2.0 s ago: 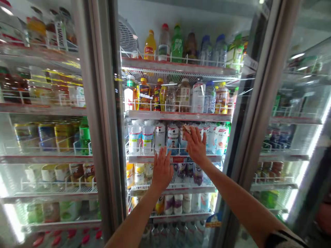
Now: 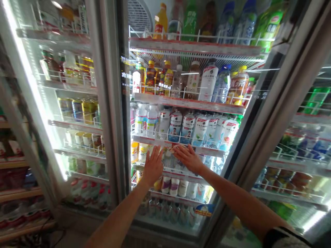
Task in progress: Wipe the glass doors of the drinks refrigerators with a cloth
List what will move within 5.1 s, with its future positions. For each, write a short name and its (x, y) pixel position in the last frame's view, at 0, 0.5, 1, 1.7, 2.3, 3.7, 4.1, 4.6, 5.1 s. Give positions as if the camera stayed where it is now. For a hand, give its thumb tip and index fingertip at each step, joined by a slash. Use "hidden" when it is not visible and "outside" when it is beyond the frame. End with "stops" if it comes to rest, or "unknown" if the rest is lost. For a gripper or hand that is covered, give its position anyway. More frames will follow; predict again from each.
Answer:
small beige wiping cloth: (177, 147) (151, 145) (128, 134) (165, 151) (200, 141) (237, 122) (214, 115) (174, 110) (147, 108)
left hand: (161, 162)/(164, 149) (136, 159)/(137, 146) (126, 160)/(127, 146) (142, 161)/(145, 148) (171, 164)/(174, 151) (179, 147)/(181, 134) (168, 140)/(169, 127) (144, 134)/(143, 121) (137, 131)/(135, 119)
right hand: (182, 154)/(173, 149) (157, 151)/(147, 145) (135, 144)/(126, 139) (169, 156)/(162, 149) (200, 153)/(198, 143) (230, 133)/(237, 122) (208, 127)/(212, 115) (177, 119)/(176, 107) (154, 116)/(147, 105)

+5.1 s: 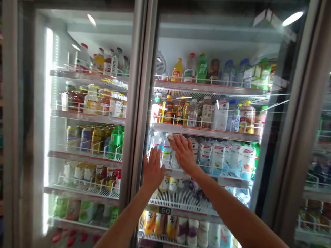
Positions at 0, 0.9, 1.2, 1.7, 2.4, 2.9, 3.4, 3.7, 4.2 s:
small beige wiping cloth: (172, 139) (148, 148) (163, 122) (177, 131) (230, 124) (249, 123) (255, 106) (219, 105) (202, 95)
left hand: (161, 164)/(161, 150) (144, 155)/(139, 141) (151, 144)/(146, 130) (168, 133)/(166, 118) (194, 134)/(193, 121) (198, 133)/(198, 119) (184, 119)/(180, 105) (179, 117)/(172, 103) (168, 113)/(166, 102)
right hand: (179, 147)/(173, 136) (153, 155)/(144, 149) (168, 133)/(160, 123) (185, 136)/(177, 127) (228, 135)/(228, 123) (254, 131)/(255, 119) (247, 119)/(252, 106) (225, 114)/(225, 100) (203, 104)/(202, 90)

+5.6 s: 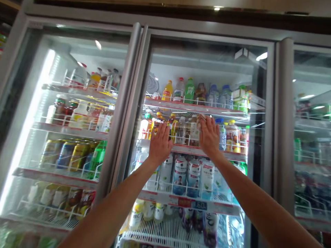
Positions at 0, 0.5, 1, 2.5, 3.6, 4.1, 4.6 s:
small beige wiping cloth: (201, 121) (216, 137) (215, 149) (199, 145) (155, 170) (148, 165) (168, 157)
left hand: (170, 140)/(170, 126) (190, 148)/(190, 134) (199, 158)/(201, 144) (174, 169)/(177, 154) (146, 170)/(146, 156) (135, 176)/(137, 160) (143, 177)/(145, 162)
right hand: (197, 135)/(196, 123) (217, 148)/(216, 136) (221, 160)/(218, 149) (202, 160)/(196, 148) (163, 177)/(153, 169) (154, 175)/(145, 166) (171, 171)/(164, 161)

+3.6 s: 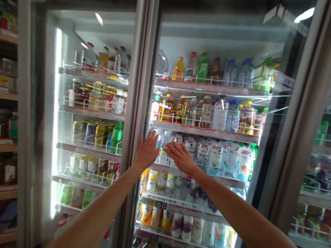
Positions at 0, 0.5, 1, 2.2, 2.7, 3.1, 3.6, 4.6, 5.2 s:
small beige wiping cloth: (167, 147) (161, 142) (179, 136) (226, 154) (245, 157) (238, 160) (205, 148) (172, 136) (154, 154)
left hand: (158, 147)/(159, 134) (150, 150)/(151, 138) (156, 152)/(158, 140) (207, 159)/(211, 145) (211, 162)/(215, 149) (201, 161)/(204, 149) (181, 160)/(183, 147) (155, 157)/(156, 143) (147, 160)/(149, 146)
right hand: (174, 153)/(165, 145) (166, 150)/(158, 143) (182, 148)/(175, 139) (233, 163)/(226, 152) (249, 165)/(248, 154) (241, 166)/(240, 155) (210, 157)/(204, 148) (176, 150)/(170, 141) (160, 162)/(153, 154)

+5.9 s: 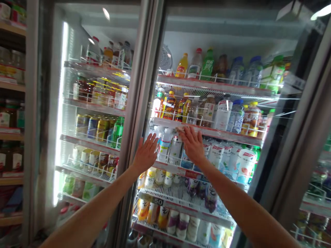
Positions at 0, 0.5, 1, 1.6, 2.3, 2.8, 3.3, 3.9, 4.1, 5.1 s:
small beige wiping cloth: (182, 132) (208, 122) (219, 140) (181, 121) (175, 128) (178, 121) (207, 129) (194, 143) (161, 137) (202, 138)
left hand: (156, 151)/(160, 138) (178, 145)/(181, 132) (216, 142)/(219, 130) (187, 125)/(187, 113) (177, 127)/(176, 117) (182, 125)/(182, 116) (205, 137)/(209, 126) (191, 151)/(197, 142) (165, 139)/(162, 130) (199, 147)/(204, 138)
right hand: (184, 145)/(179, 135) (207, 137)/(205, 125) (214, 148)/(226, 135) (242, 139)/(255, 127) (242, 138)/(252, 126) (236, 134)/(247, 123) (236, 135)/(247, 123) (237, 139)/(245, 127) (236, 140)/(245, 127) (241, 142)/(246, 129)

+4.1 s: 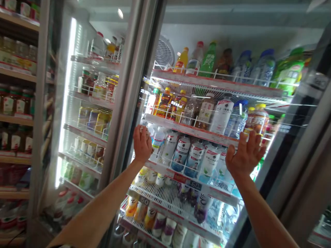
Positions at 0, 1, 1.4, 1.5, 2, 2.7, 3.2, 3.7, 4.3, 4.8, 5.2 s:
small beige wiping cloth: (146, 134) (191, 140) (201, 139) (203, 139) (216, 138) (205, 94) (247, 117) (212, 149) (173, 154) (181, 161) (202, 168)
left hand: (151, 138)/(149, 127) (187, 150)/(193, 140) (194, 155)/(178, 159) (190, 157)/(178, 160) (208, 142)/(215, 133) (205, 101)/(210, 91) (240, 123)/(251, 114) (203, 157)/(214, 152) (170, 163)/(176, 156) (174, 167)/(182, 161) (195, 175)/(206, 171)

